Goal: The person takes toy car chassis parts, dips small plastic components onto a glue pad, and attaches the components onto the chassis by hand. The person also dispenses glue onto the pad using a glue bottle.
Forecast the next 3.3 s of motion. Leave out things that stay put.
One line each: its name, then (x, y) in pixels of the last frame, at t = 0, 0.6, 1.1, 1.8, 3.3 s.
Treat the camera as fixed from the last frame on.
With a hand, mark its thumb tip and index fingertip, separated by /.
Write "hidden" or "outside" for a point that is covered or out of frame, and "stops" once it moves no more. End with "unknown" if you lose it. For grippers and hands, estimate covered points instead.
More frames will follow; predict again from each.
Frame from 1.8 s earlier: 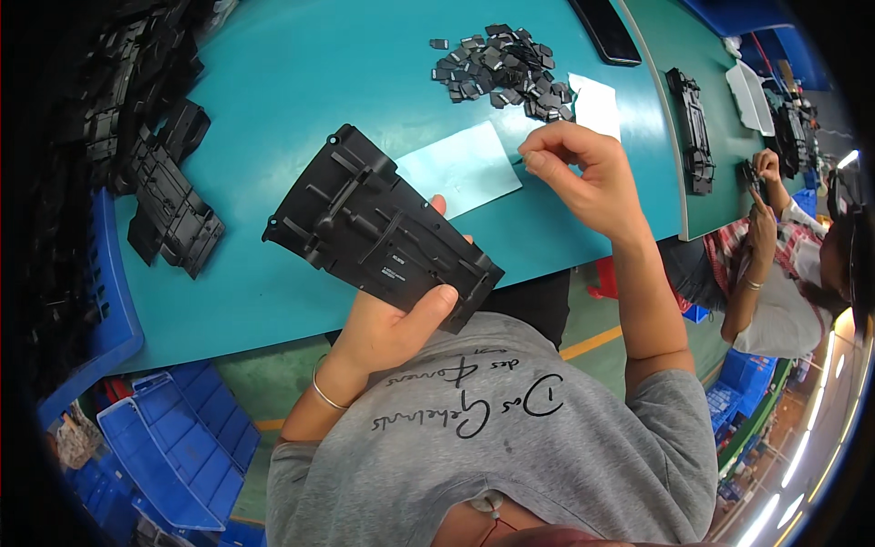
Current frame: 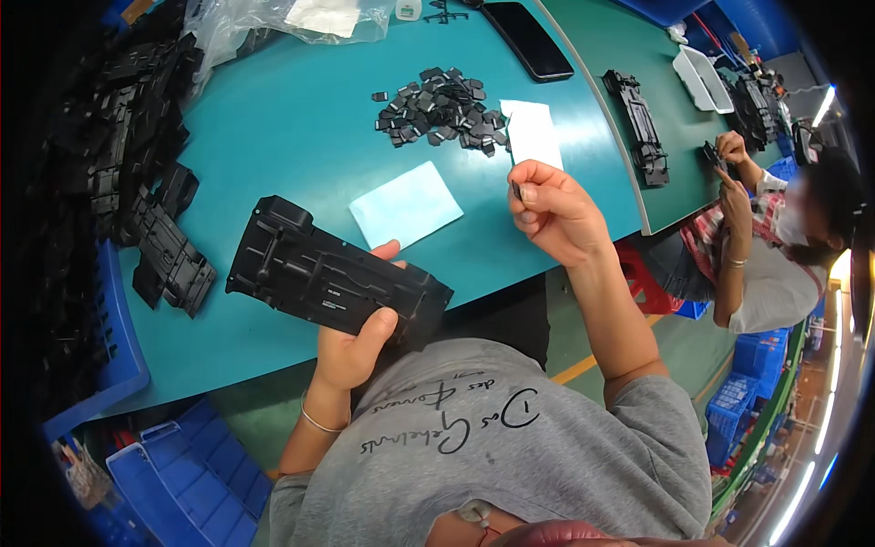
black toy car chassis: (335, 275) (338, 272) (345, 268) (333, 279) (317, 275)
small black plastic component: (517, 191) (435, 197) (446, 196) (497, 192) (436, 318)
left hand: (394, 312)/(390, 261) (398, 307)/(390, 253) (403, 307)/(401, 258) (385, 303)/(385, 255) (377, 293)/(392, 288)
right hand: (524, 191)/(518, 180) (455, 199)/(449, 193) (466, 203)/(457, 193) (504, 192)/(503, 189) (448, 314)/(463, 299)

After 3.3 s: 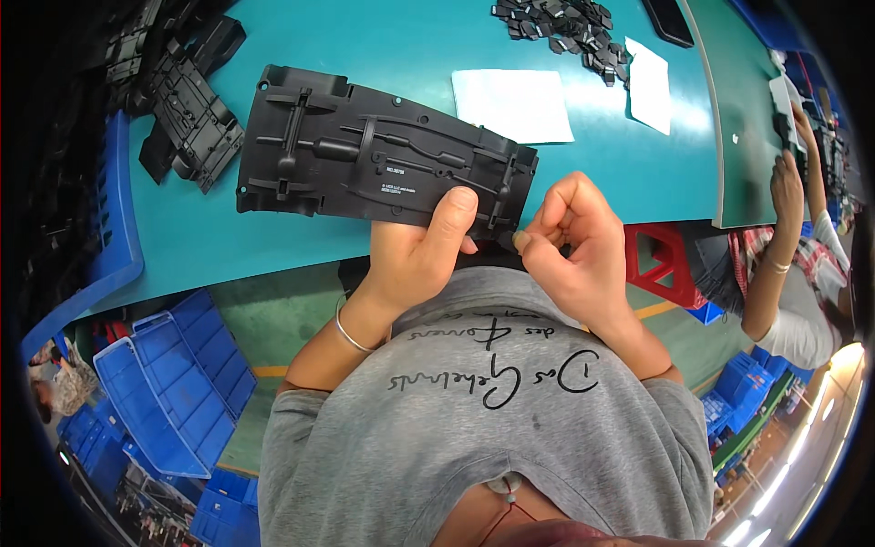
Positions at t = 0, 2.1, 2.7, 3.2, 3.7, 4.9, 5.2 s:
black toy car chassis: (386, 155) (393, 153) (399, 151) (390, 147) (488, 134) (753, 121) (753, 121)
black toy car chassis: (194, 119) (194, 119) (194, 119) (194, 119) (194, 119) (190, 117) (152, 136)
left hand: (461, 192)/(476, 191) (477, 199)/(487, 198) (487, 204)/(490, 203) (454, 181)/(472, 177) (522, 165)/(530, 145) (247, 160)/(203, 141) (190, 185)/(166, 193)
right hand: (526, 238)/(553, 226) (522, 233)/(536, 234) (516, 241)/(526, 255) (542, 225)/(539, 237) (603, 195)/(577, 149) (702, 116)/(707, 101) (633, 85)/(633, 65)

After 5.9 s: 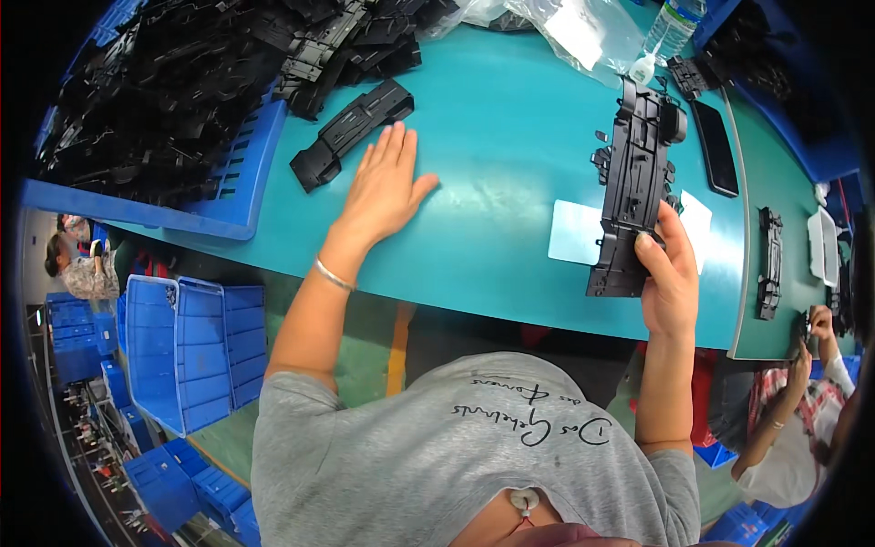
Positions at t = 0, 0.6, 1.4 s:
black toy car chassis: (633, 185) (570, 210) (469, 222)
left hand: (427, 176)/(411, 131) (402, 316)/(410, 239) (450, 252)/(495, 228)
right hand: (639, 236)/(642, 195) (572, 264)/(583, 217) (660, 227)/(669, 231)

